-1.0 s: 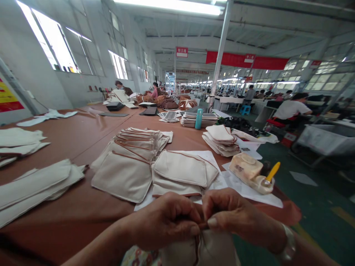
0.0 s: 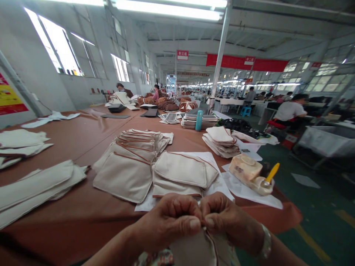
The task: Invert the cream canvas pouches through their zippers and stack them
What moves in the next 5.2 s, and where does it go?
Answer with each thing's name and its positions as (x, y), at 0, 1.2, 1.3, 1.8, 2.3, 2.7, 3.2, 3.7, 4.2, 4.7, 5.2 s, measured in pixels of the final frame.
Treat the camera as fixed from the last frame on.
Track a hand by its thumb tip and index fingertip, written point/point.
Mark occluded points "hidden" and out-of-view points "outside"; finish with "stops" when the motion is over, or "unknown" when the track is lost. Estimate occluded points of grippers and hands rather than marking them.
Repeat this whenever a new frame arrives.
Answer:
cream canvas pouch with brown zipper: (201, 248) (137, 254) (140, 249) (172, 240) (181, 246) (186, 240) (188, 242) (193, 238) (195, 238) (191, 234) (188, 229)
left hand: (200, 222)/(195, 231) (195, 222)/(194, 226) (189, 207)/(186, 211) (186, 236)/(185, 223) (198, 229)/(191, 229) (198, 228)/(192, 223) (190, 220)/(194, 220) (194, 220)/(198, 224) (190, 216)/(192, 219) (191, 217)/(193, 221) unknown
right hand: (210, 225)/(210, 229) (182, 249)/(174, 208) (179, 228)/(176, 220) (206, 215)/(201, 210) (200, 209)/(202, 223) (198, 203)/(201, 216) (195, 214)/(199, 221) (198, 209)/(203, 220) (196, 210)/(201, 216) (195, 210)/(198, 216) (204, 217)/(198, 223)

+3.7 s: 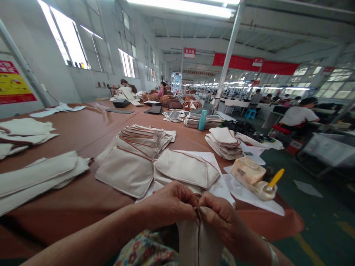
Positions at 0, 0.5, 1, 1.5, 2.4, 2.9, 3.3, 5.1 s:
cream canvas pouch with brown zipper: (200, 239) (198, 241) (197, 242) (196, 244) (200, 251) (197, 246) (200, 244) (225, 136)
cream canvas pouch with brown zipper: (183, 167) (183, 167) (183, 167) (183, 167) (183, 167) (183, 167) (183, 167) (194, 146)
left hand: (196, 220)/(199, 224) (191, 215)/(193, 219) (192, 217)/(194, 220) unknown
right hand: (200, 209)/(205, 221) (198, 209)/(203, 217) (197, 210)/(199, 216) (206, 217)/(200, 223) (211, 226)/(214, 236) (210, 214)/(220, 231) (214, 222)/(222, 234) (185, 196)/(181, 187)

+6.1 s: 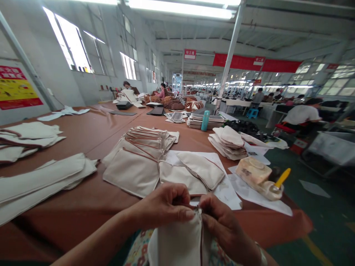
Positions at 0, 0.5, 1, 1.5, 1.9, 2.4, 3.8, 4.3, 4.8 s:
cream canvas pouch with brown zipper: (180, 240) (192, 246) (191, 237) (192, 226) (200, 223) (205, 218) (214, 229) (215, 226) (203, 223)
left hand: (197, 219)/(192, 213) (189, 219)/(189, 227) (183, 209)/(186, 216) (190, 202)/(191, 207) (191, 197)/(191, 202) unknown
right hand: (201, 216)/(203, 218) (201, 214)/(200, 226) (196, 205)/(197, 219) (198, 194)/(200, 207) (197, 197)/(200, 198) (211, 197)/(210, 205) (217, 207)/(220, 213) (238, 193)/(228, 193) (223, 201)/(214, 204)

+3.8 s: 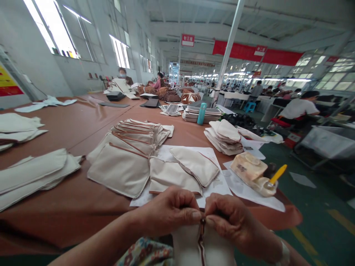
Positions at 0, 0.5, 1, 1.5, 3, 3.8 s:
cream canvas pouch with brown zipper: (202, 244) (206, 258) (187, 253) outside (202, 258) (203, 254)
left hand: (206, 218)/(199, 225) (202, 230)/(182, 229) (153, 216)/(153, 215) (196, 253)/(193, 231) (211, 220)/(196, 232) (197, 193)/(196, 226)
right hand: (206, 218)/(210, 225) (232, 205)/(221, 202) (214, 212)/(204, 214) (199, 225)/(194, 224) (213, 230)/(209, 237) (214, 222)/(221, 237)

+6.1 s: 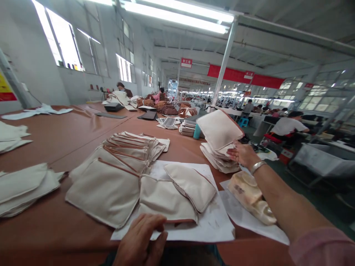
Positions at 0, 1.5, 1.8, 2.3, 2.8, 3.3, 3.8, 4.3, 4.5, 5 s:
cream canvas pouch with brown zipper: (220, 129) (220, 147) stops
cream canvas pouch with brown zipper: (192, 185) outside outside outside outside outside outside outside outside outside
right hand: (223, 145)/(222, 145) outside outside outside outside (174, 258)/outside outside outside outside outside

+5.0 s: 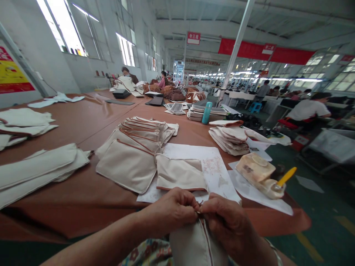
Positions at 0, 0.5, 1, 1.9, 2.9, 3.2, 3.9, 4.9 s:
cream canvas pouch with brown zipper: (197, 243) (202, 238) (209, 243) (206, 253) (210, 257) (213, 262) outside (201, 245)
left hand: (196, 221)/(199, 223) (213, 209)/(203, 213) (206, 221)/(202, 223) (205, 201)/(201, 232) (219, 215)/(203, 225) (225, 205)/(214, 216) (203, 264)/(194, 252) (203, 223)/(204, 225)
right hand: (208, 217)/(200, 219) (210, 213)/(211, 223) (215, 214)/(218, 229) (214, 221)/(221, 233) (217, 213)/(221, 224) (225, 218)/(220, 224) outside/(217, 256) (209, 211)/(209, 219)

